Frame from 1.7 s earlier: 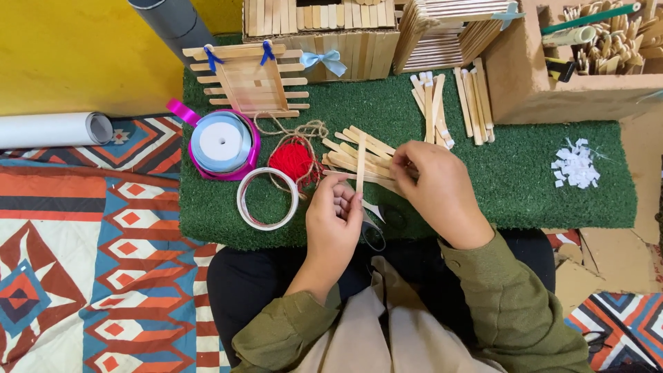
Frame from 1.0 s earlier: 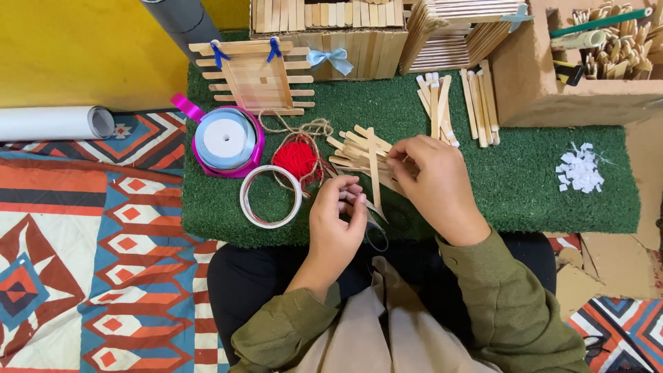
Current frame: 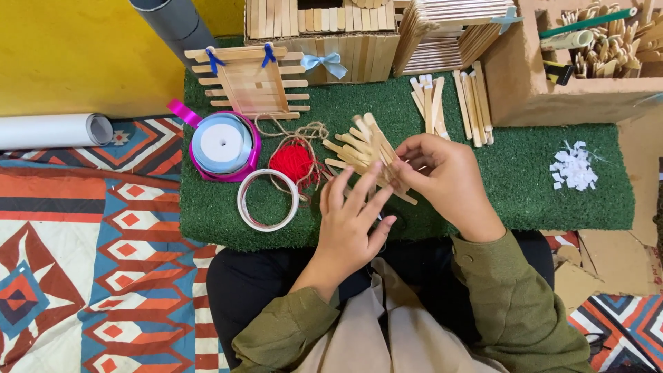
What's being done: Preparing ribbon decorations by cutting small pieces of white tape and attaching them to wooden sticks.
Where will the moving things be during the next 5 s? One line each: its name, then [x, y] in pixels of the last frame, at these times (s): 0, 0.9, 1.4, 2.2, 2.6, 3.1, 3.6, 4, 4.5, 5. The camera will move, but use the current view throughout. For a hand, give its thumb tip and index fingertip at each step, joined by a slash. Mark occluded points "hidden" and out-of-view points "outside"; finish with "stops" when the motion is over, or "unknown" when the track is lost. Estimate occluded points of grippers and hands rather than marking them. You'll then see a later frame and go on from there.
bunch of wooden sticks: [371, 153] [361, 180] [364, 181] [339, 184] [346, 177] [348, 188] [354, 190] [357, 193] [364, 194] [357, 192]
left hand: [396, 215]/[395, 182] [370, 207]/[363, 200] [366, 203]/[361, 197] [361, 197]/[356, 191] [360, 203]/[364, 189] [371, 206]/[364, 198] [382, 216]/[373, 205] [379, 215]/[375, 208] [385, 213]/[382, 207] [379, 211]/[375, 204]
right hand: [399, 163]/[399, 155] [384, 199]/[381, 182] [383, 197]/[385, 190] [428, 182]/[428, 172] [397, 211]/[401, 207] [390, 216]/[378, 214] [381, 198]/[383, 193] [395, 195]/[393, 199] [402, 195]/[406, 200] [410, 186]/[406, 174]

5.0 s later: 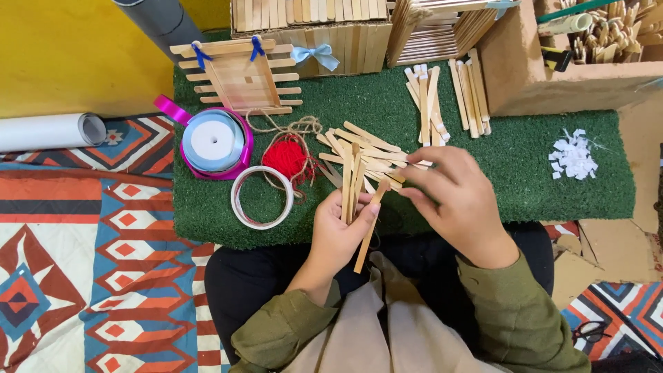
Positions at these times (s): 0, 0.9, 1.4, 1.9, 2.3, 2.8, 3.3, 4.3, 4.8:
bunch of wooden sticks: [351, 189] [358, 188] [355, 188] [345, 183] [345, 185] [346, 187] [336, 185] [336, 187] [330, 187]
single wooden stick: hidden hidden hidden [391, 240] [393, 250] [385, 219] hidden hidden [395, 209]
left hand: [375, 207]/[371, 200] [379, 209]/[377, 198] [378, 206]/[372, 198] [372, 201]/[363, 195] [374, 202]/[366, 198] [367, 198]/[363, 197] [359, 195]/[353, 192] [368, 201]/[355, 197] [365, 196]/[353, 194]
right hand: [403, 182]/[399, 170] [394, 170]/[398, 181] [458, 134]/[456, 137] [380, 208]/[384, 208] [379, 215]/[379, 214] [396, 224]/[385, 214] [382, 223]/[373, 205] [385, 220]/[375, 210] [399, 220]/[402, 209]

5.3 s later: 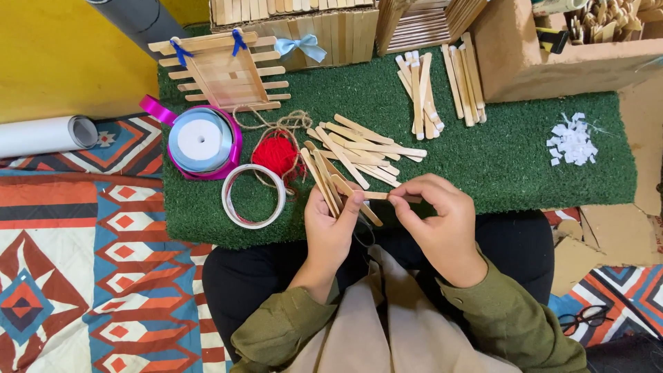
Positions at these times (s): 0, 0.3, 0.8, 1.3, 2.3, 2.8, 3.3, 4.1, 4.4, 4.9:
single wooden stick: [381, 196] [383, 198] [385, 197] [382, 196] [566, 132] [579, 136] [572, 129] [586, 129] [585, 128] [581, 140]
left hand: [360, 193]/[349, 189] [360, 193]/[348, 190] [358, 192]/[346, 192] [356, 190]/[348, 191] [346, 192]/[333, 180] stops
right hand: [394, 197]/[393, 195] [397, 201]/[398, 176] [416, 186]/[411, 185] [410, 188]/[404, 188] [606, 153]/[607, 146] [638, 135]/[625, 132] [610, 128]/[600, 132] [579, 149]/[594, 122] [602, 146]/[610, 135] [607, 142]/[613, 130]

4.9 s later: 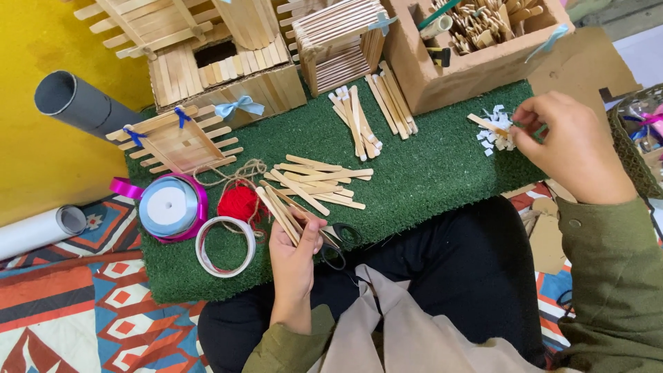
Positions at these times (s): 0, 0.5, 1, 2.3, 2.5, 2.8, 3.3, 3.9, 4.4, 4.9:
bunch of wooden sticks: [285, 214] [312, 227] [318, 233] [327, 237] [323, 233] [325, 232] [317, 216] [298, 205] [323, 221] [312, 227]
left hand: [312, 224]/[302, 211] [341, 249]/[332, 229] [347, 246]/[340, 230] [341, 237]/[343, 229] [350, 237]/[345, 232] [333, 236]/[335, 226] [317, 226]/[308, 195] [307, 242]/[265, 185] [326, 233]/[281, 192] [313, 230]/[325, 249]
right hand: [522, 133]/[524, 122] [379, 225]/[357, 200] [344, 198]/[338, 198] [356, 209]/[336, 211] [339, 218]/[327, 218] [351, 202]/[335, 201] [337, 217]/[332, 196] [365, 184]/[363, 170] [339, 224]/[340, 210] [342, 222]/[338, 223]

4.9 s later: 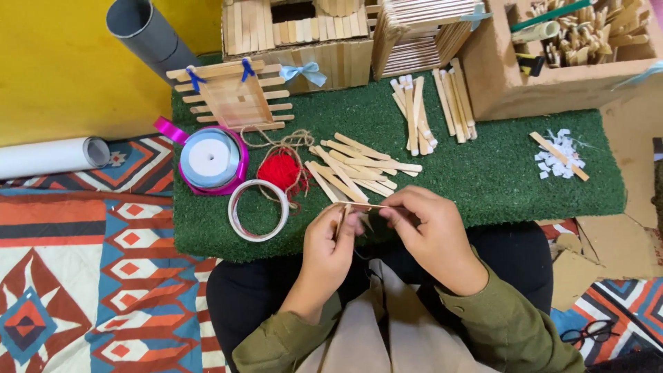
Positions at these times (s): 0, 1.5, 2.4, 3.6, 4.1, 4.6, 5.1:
bunch of wooden sticks: [354, 209] [378, 269] [322, 235] [330, 169] [327, 159] [337, 157] [347, 159]
left hand: [357, 213]/[364, 234] [390, 275]/[390, 273] [323, 222]/[322, 214] [337, 222]/[298, 185] [305, 228]/[276, 201] [269, 209]/[251, 184] [262, 228]/[250, 199]
right hand: [386, 210]/[381, 211] [405, 215]/[403, 216] [574, 162]/[586, 137] [344, 204]/[344, 176] [337, 188]/[329, 172] [359, 182]/[353, 169] [333, 244]/[337, 218]

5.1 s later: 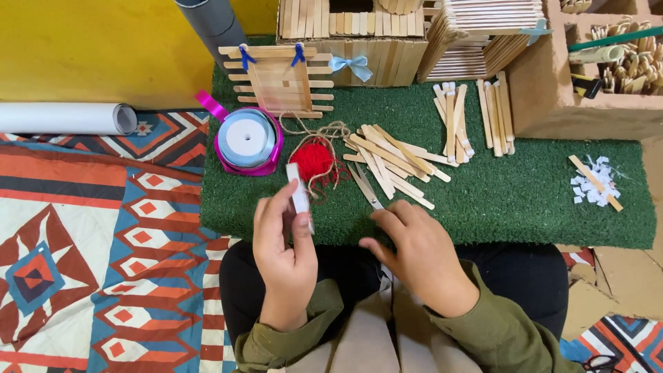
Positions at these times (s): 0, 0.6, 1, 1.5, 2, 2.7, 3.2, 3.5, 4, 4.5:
white tape roll: [299, 197] [319, 210] [328, 214] [366, 222] [362, 226] [367, 230] [367, 233] [367, 233] [366, 222] [372, 225]
black-handled scissors: [375, 204] [376, 218] [429, 216] [447, 229] [423, 230] [413, 242] [413, 243] [412, 244] [419, 241] [498, 190]
left hand: [304, 215]/[298, 184] [310, 218]/[307, 195] [317, 216]/[315, 188] [361, 228]/[364, 199] [365, 235]/[370, 206] [374, 257]/[388, 233] [376, 257]/[389, 235] [376, 258]/[388, 235] [372, 254]/[379, 222] [375, 243]/[377, 200]
right hand: [365, 242]/[373, 217] [413, 236]/[409, 199] [455, 245]/[455, 207] [446, 261]/[443, 225] [431, 281]/[429, 237] [446, 273]/[426, 245] [444, 274]/[428, 249] [439, 284]/[427, 251] [454, 275]/[438, 232] [488, 222]/[518, 211]

